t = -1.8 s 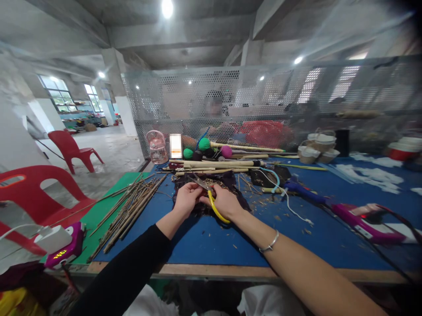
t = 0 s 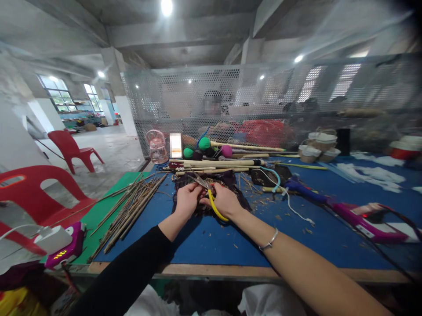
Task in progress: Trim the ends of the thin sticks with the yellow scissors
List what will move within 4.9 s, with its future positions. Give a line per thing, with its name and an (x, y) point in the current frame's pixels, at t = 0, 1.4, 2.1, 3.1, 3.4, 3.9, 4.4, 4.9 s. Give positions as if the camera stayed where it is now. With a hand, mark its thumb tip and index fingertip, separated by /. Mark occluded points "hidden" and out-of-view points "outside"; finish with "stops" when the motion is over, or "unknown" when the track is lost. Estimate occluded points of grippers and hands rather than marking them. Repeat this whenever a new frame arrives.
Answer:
left hand: (205, 186)/(206, 185) (206, 188)/(205, 186) (202, 185)/(202, 184) (198, 183)/(197, 183) (199, 185)/(198, 183) (205, 187)/(205, 186) (204, 185)/(203, 185) (203, 186)/(201, 185)

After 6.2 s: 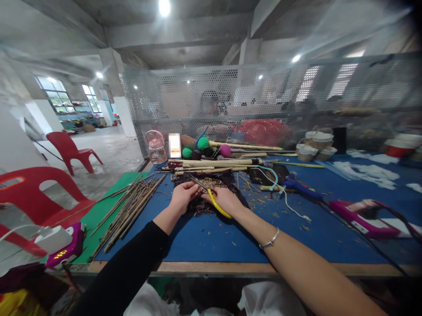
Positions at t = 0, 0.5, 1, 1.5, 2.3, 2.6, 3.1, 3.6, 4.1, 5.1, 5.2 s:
yellow-handled scissors: (210, 194) (213, 192) (218, 187) (220, 186) (213, 190) (210, 193) stops
short thin stick: hidden hidden hidden (187, 188) (191, 176) (198, 182) (197, 182) (199, 183) stops
right hand: (203, 197)/(212, 198) (205, 195)/(214, 194) (210, 188)/(217, 190) (212, 187)/(217, 190) (205, 194)/(212, 188) (202, 199)/(209, 188) (204, 196)/(210, 197) (201, 199)/(209, 189) (202, 197)/(211, 195) (202, 201)/(208, 188) (201, 201)/(208, 189)

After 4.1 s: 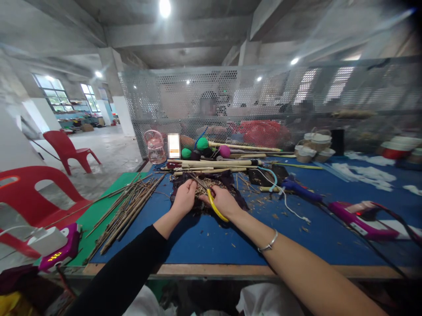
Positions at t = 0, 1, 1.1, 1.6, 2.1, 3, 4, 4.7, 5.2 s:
yellow-handled scissors: (210, 195) (209, 194) (209, 195) (209, 196) (212, 195) (220, 187) (219, 187) (223, 181) (226, 181)
long brown stick: hidden hidden hidden hidden hidden hidden (142, 188) (211, 224) (221, 224)
left hand: (196, 182)/(197, 190) (194, 188)/(199, 189) (194, 188)/(200, 189) (195, 183)/(197, 192) (196, 190)/(195, 197) (128, 190)/(118, 195) (152, 182)/(151, 187) (219, 222)/(220, 224) (125, 196)/(125, 196)
right hand: (201, 198)/(210, 196) (201, 202)/(208, 189) (200, 202)/(207, 189) (200, 200)/(209, 196) (205, 198)/(216, 198) (211, 188)/(220, 194) (210, 190)/(220, 195) (207, 190)/(215, 190) (210, 190)/(217, 189)

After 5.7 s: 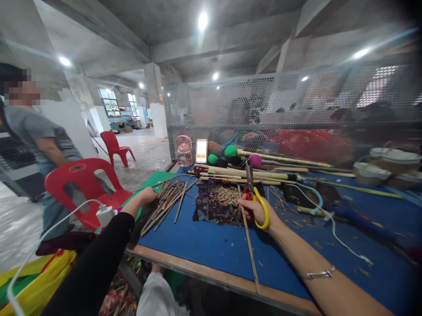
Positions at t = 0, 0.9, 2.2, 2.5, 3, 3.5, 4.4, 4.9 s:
yellow-handled scissors: (255, 192) (252, 193) (252, 193) (251, 193) (252, 193) (251, 192) (280, 188) (256, 191)
long brown stick: (248, 237) (247, 231) (247, 232) (247, 234) (247, 237) (248, 236) (286, 232) (281, 209)
slender brown stick: hidden hidden hidden hidden hidden (167, 189) (230, 192) (239, 220)
right hand: (238, 200)/(244, 201) (237, 200)/(245, 202) (237, 201)/(244, 202) (237, 201)/(244, 203) (237, 202)/(244, 203) (237, 201)/(244, 203) (267, 188)/(275, 192) (239, 195)/(246, 196)

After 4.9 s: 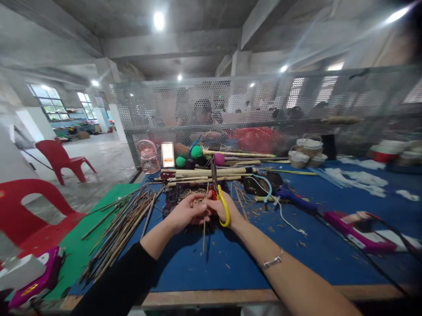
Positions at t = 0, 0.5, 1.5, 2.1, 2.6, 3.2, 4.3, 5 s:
yellow-handled scissors: (218, 192) (215, 197) (208, 205) (207, 205) (207, 205) (206, 205) (206, 207) (207, 203)
slender brown stick: (204, 226) (196, 222) (201, 224) (201, 224) (200, 224) (201, 226) (198, 223) (195, 219)
left hand: (208, 207)/(207, 201) (201, 207)/(197, 204) (205, 212)/(201, 209) (204, 210)/(201, 211) (203, 210)/(199, 209) (203, 211)/(201, 208) (200, 209)/(198, 205) (197, 203)/(197, 201)

